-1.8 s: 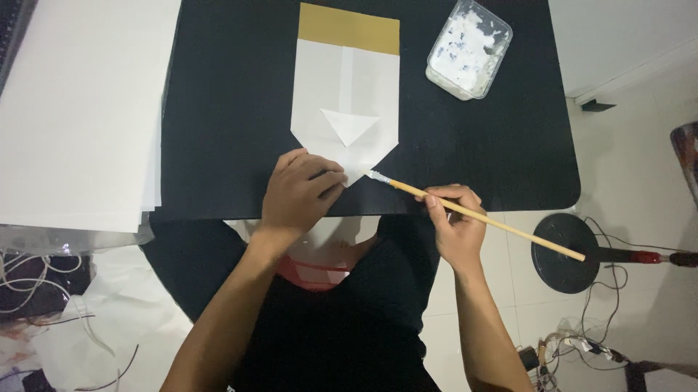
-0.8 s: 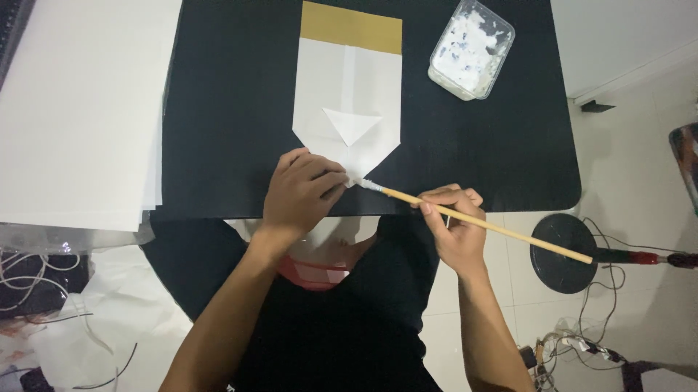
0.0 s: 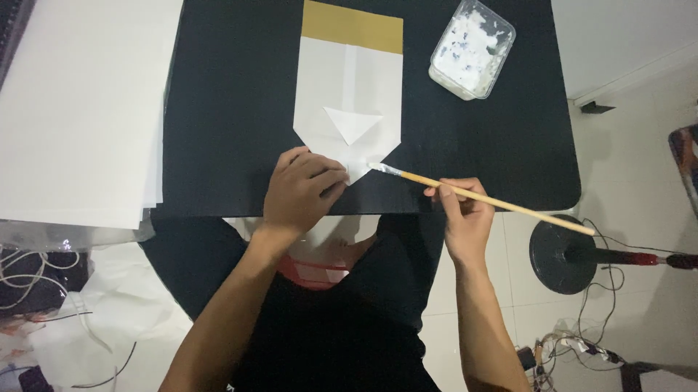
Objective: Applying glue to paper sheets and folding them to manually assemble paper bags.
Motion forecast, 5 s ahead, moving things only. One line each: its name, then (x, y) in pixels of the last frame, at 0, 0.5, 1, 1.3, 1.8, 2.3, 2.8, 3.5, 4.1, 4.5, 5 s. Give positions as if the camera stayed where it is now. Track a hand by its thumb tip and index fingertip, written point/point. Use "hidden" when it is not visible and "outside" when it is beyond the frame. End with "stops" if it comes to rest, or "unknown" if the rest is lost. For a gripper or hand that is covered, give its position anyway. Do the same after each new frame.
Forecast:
white paper bag with gold band: (349, 85) (349, 85) (349, 85) (349, 85) (355, 87) (298, 84) (285, 94) stops
wooden glue brush: (481, 198) (474, 206) (477, 203) (477, 201) (502, 205) (504, 206) (480, 191) (464, 157) (464, 157) (465, 158) (476, 153)
left hand: (345, 181)/(345, 178) (346, 181)/(345, 179) (347, 181)/(346, 177) (351, 187)/(350, 179) (325, 134)/(322, 114) (328, 155)/(309, 115) (364, 157)/(364, 130) (378, 154)/(376, 125) (378, 153)/(376, 131) stops
right hand: (442, 185)/(439, 180) (433, 189)/(432, 189) (438, 184)/(439, 187) (445, 182)/(445, 186) (476, 180)/(474, 181) (477, 179)/(475, 180) (454, 166)/(455, 160) (436, 137)/(438, 135) (438, 137)/(436, 133) (435, 138)/(434, 137) (475, 135)/(449, 121)

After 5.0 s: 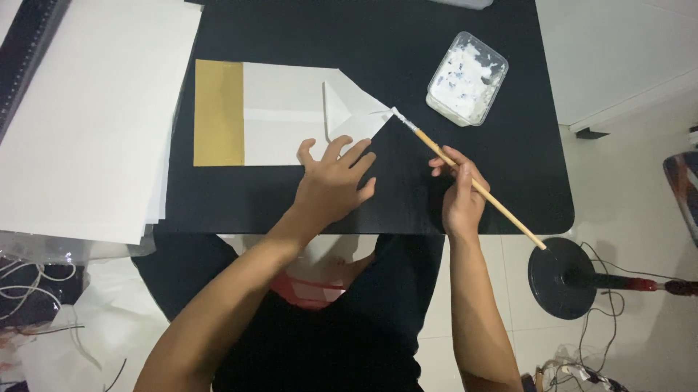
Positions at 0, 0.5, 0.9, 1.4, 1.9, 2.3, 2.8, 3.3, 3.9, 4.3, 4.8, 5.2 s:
right hand: (468, 161)/(443, 147) (437, 163)/(438, 152) (430, 159)/(430, 155) (429, 156)/(428, 153) (431, 157)/(429, 152) (425, 153)/(427, 150) (433, 148)/(432, 146) (445, 151)/(436, 144) (457, 151)/(441, 135) (452, 153)/(431, 144) (451, 151)/(431, 141) (437, 153)/(420, 146)

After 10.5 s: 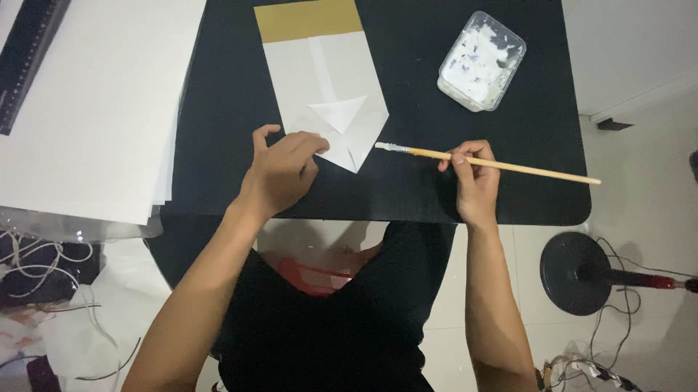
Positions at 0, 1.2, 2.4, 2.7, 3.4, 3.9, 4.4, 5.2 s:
wooden glue brush: (487, 163) (481, 175) (473, 184) (474, 184) (472, 186) (479, 186) (505, 177) (434, 148)
left hand: (311, 154)/(324, 150) (344, 185)/(343, 153) (345, 191)/(344, 155) (346, 190)/(343, 157) (345, 191)/(342, 158) (344, 190)/(344, 155) (294, 156)/(308, 149) (284, 168)/(306, 157)
right hand: (455, 150)/(455, 152) (445, 162)/(445, 159) (424, 173)/(427, 173) (426, 169)/(428, 170) (429, 167)/(429, 168) (436, 167)/(434, 165) (453, 163)/(455, 160) (372, 151)/(369, 149)

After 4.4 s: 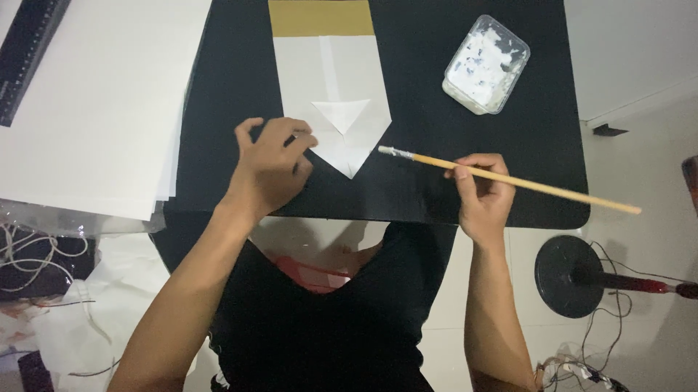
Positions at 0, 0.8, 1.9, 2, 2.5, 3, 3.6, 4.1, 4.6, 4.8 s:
wooden glue brush: (509, 180) (442, 149) (444, 181) (444, 182) (476, 191) (472, 195) (469, 195) (489, 197) (467, 207) (479, 199)
left hand: (300, 154)/(314, 147) (290, 166)/(311, 155) stops
right hand: (458, 165)/(460, 162) (379, 151)/(376, 148) (379, 171)/(375, 167) (381, 172)/(378, 170) (401, 179)/(400, 178) (405, 177)/(403, 176) (398, 177)/(396, 177) (416, 172)/(415, 174) (391, 188)/(394, 189) (407, 173)/(407, 173)

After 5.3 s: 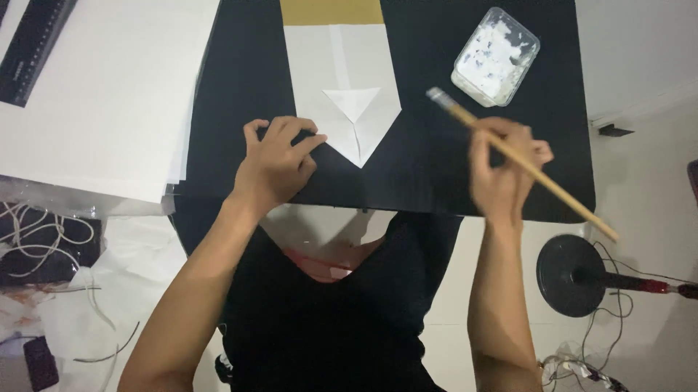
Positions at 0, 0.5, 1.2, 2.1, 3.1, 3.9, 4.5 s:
white paper bag with gold band: (340, 68) (339, 109) (339, 113) (337, 113) (340, 100) stops
wooden glue brush: (522, 164) (508, 109) (499, 113) stops
left hand: (303, 152)/(320, 143) (338, 220)/(329, 170) (342, 189)/(318, 170) (337, 219)/(343, 206) (401, 235)/(372, 174) (394, 223)/(373, 168) (384, 217)/(366, 161)
right hand: (481, 134)/(480, 127) (496, 93)/(510, 78) (533, 137)/(562, 93) (353, 201)/(347, 178) (394, 175)/(357, 159) (415, 194)/(386, 172) (411, 191)/(386, 172)

